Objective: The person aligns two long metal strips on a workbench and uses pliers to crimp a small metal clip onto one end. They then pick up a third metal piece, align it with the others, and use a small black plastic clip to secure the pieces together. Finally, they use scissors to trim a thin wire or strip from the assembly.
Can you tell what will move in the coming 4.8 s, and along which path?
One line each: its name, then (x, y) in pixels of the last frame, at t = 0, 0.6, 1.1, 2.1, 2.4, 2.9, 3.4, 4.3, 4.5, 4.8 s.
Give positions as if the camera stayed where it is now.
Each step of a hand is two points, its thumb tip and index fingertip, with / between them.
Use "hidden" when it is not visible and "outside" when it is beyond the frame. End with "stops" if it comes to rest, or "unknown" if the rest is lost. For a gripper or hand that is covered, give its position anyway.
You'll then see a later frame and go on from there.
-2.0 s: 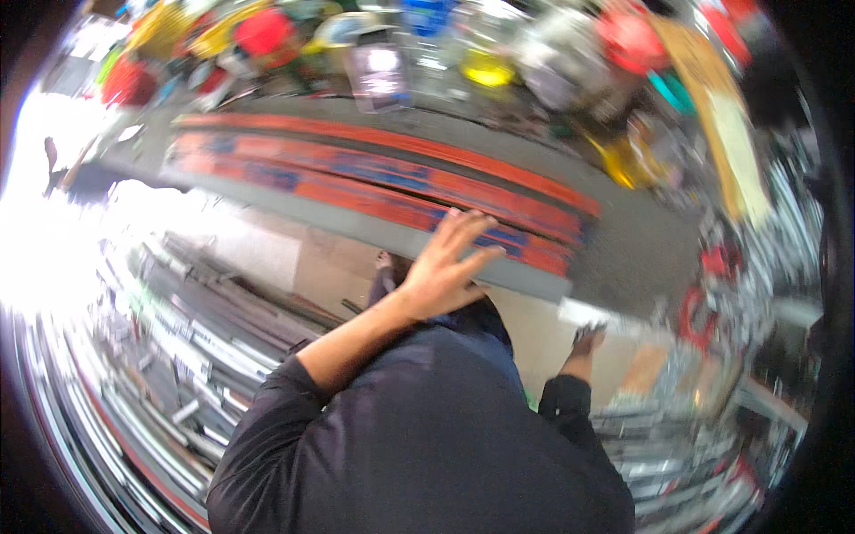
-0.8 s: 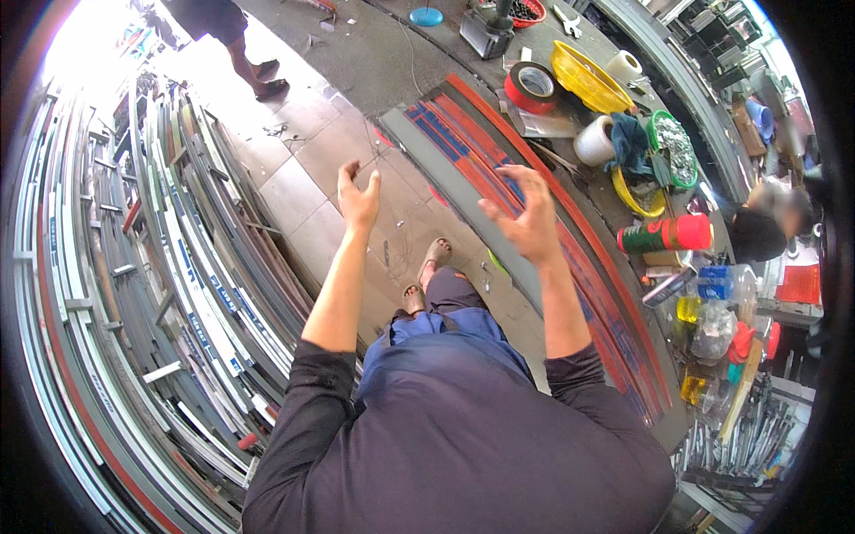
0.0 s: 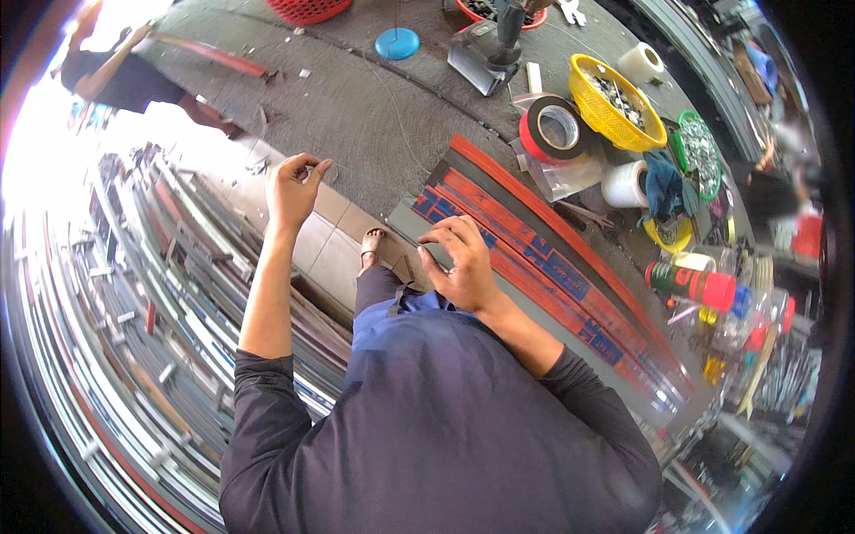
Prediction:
orange and grey metal strip: (554, 304) (554, 304) (554, 304) (554, 304) (567, 328) (572, 330) (572, 321) (565, 322) stops
orange double strip with black mesh: (568, 260) (568, 260) (568, 260) (568, 260) (568, 260) (568, 260) (586, 276) (579, 271) stops
thin grey cord: (367, 214) (386, 132) (344, 158) (345, 166) (323, 181) (331, 183) (341, 186) (361, 193) stops
left hand: (328, 164)/(316, 169) (365, 102)/(359, 109) (304, 130)/(299, 133) (251, 132)/(252, 134) (235, 163)/(236, 164) (248, 166)/(248, 156) (424, 186)/(450, 184) (419, 175)/(451, 174) (427, 171)/(454, 175) (426, 171)/(452, 174)
right hand: (425, 248)/(426, 239) (465, 190)/(462, 197) (468, 192)/(465, 197) (435, 189)/(446, 201) (430, 203)/(442, 212) (422, 198)/(443, 211) (419, 193)/(445, 200) stops

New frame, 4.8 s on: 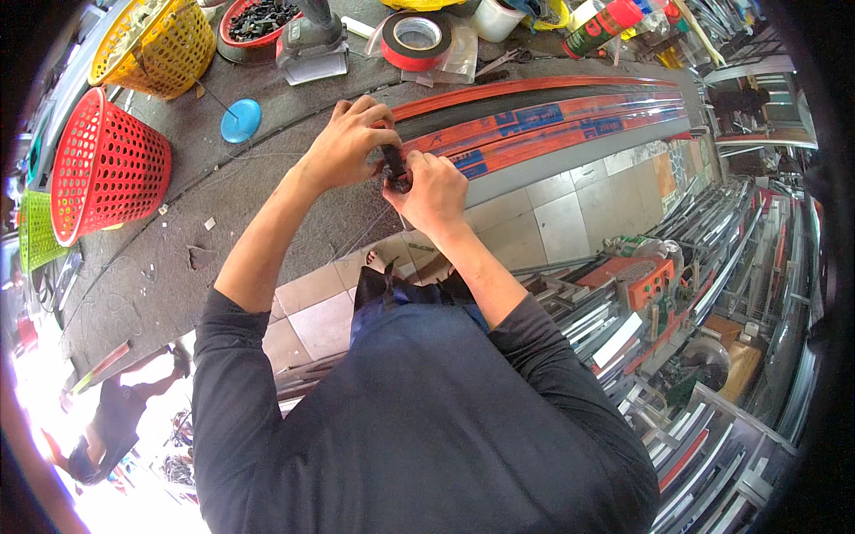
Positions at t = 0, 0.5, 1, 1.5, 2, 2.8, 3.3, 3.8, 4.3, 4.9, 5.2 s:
orange and grey metal strip: (564, 146) (565, 144) (566, 144) (568, 143) (569, 144) (575, 141) (585, 136) (591, 136) (579, 138) stops
orange double strip with black mesh: (528, 107) (528, 107) (529, 107) (519, 89) (532, 80) (532, 80) (532, 80) (532, 80) (532, 80) (532, 80) (548, 91)
left hand: (373, 168)/(393, 146) (375, 175)/(402, 151) (379, 176)/(397, 155) (364, 156)/(382, 130) (368, 235)/(371, 212) (347, 203)/(340, 181) (399, 218)/(387, 161) (390, 220)/(378, 174) (402, 221)/(388, 171) (413, 225)/(398, 175) (418, 228)/(403, 177)
right hand: (386, 188)/(408, 167) (390, 183)/(408, 168) (390, 186)/(410, 170) (391, 185)/(410, 174) (389, 189)/(408, 170) (460, 204)/(470, 198) (584, 256)/(583, 259) (590, 178)/(587, 178) (562, 153)/(565, 150) (517, 127)/(522, 94) (491, 122)/(479, 69)

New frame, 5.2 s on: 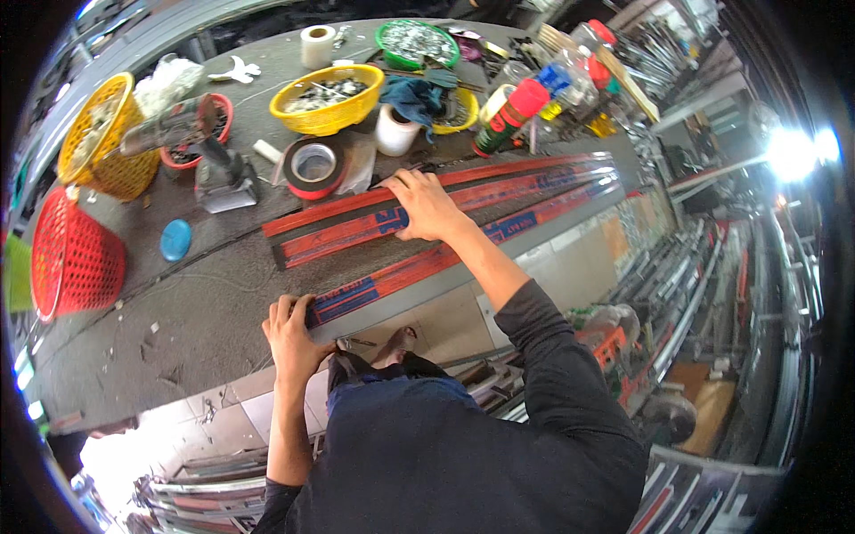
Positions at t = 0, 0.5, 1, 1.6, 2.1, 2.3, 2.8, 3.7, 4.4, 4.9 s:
orange and grey metal strip: (488, 246) (484, 248) (493, 246) (500, 231) (485, 190) (464, 189) (452, 192) (471, 236) (485, 245) (429, 268)
black-handled scissors: (408, 171) (408, 171) (408, 171) hidden hidden hidden hidden hidden (420, 166) (429, 163)
left hand: (329, 343)/(311, 299) (339, 346)/(316, 302) (330, 344)/(311, 300) (300, 302)/(275, 277) (260, 280)/(241, 287) (246, 283)/(235, 290) (227, 273)/(222, 283) (250, 304)/(249, 312) (284, 307)/(280, 309) (319, 336)/(307, 323)
right hand: (399, 236)/(385, 184) (405, 244)/(391, 188) (398, 245)/(387, 188) (477, 271)/(479, 265) (499, 308)/(501, 301) (495, 331)/(497, 324) (489, 339)/(489, 336) (497, 312)/(498, 311) (431, 169)/(425, 159) (461, 162)/(457, 150)

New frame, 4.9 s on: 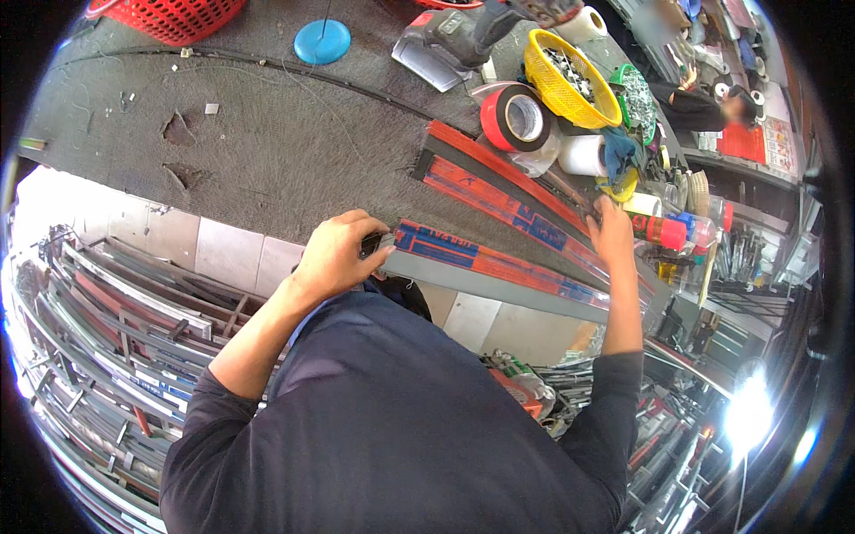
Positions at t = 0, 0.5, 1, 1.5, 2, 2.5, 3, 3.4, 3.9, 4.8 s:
orange and grey metal strip: (521, 278) (513, 272) (504, 266) stops
black-handled scissors: (580, 200) (443, 273) (422, 261) (417, 259) (393, 253) (393, 277) (358, 289) (343, 278) stops
thin grey cord: hidden hidden hidden hidden hidden (384, 236) (366, 241) (360, 248) (358, 250) (375, 243)
left hand: (387, 254)/(382, 232) (391, 275)/(391, 239) (392, 279)/(396, 247) (390, 276)/(392, 251) (381, 270)/(385, 252) (374, 215)/(364, 230) (359, 214)/(350, 234) (360, 212)/(351, 231) (363, 210)/(353, 230) (374, 224)/(356, 266)
right hand: (590, 216)/(597, 206) (469, 276)/(440, 314) (447, 253)/(434, 308) (442, 254)/(426, 308) (407, 249)/(397, 307) (391, 291)/(393, 320) (350, 301)/(355, 315) (332, 291)/(340, 296) (337, 281)/(346, 304) (331, 292)/(350, 305)

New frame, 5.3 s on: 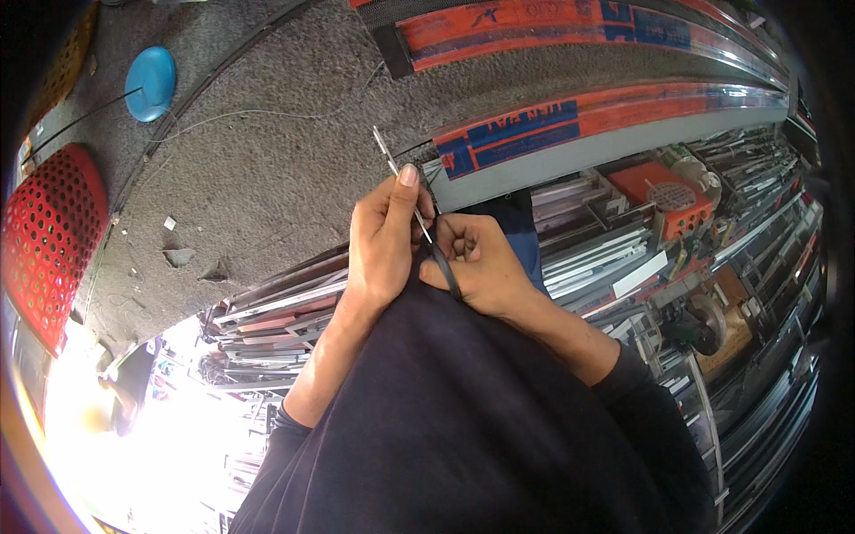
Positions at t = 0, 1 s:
thin grey cord: (429, 175) (417, 199)
left hand: (405, 165)/(427, 213) (477, 272)/(457, 250)

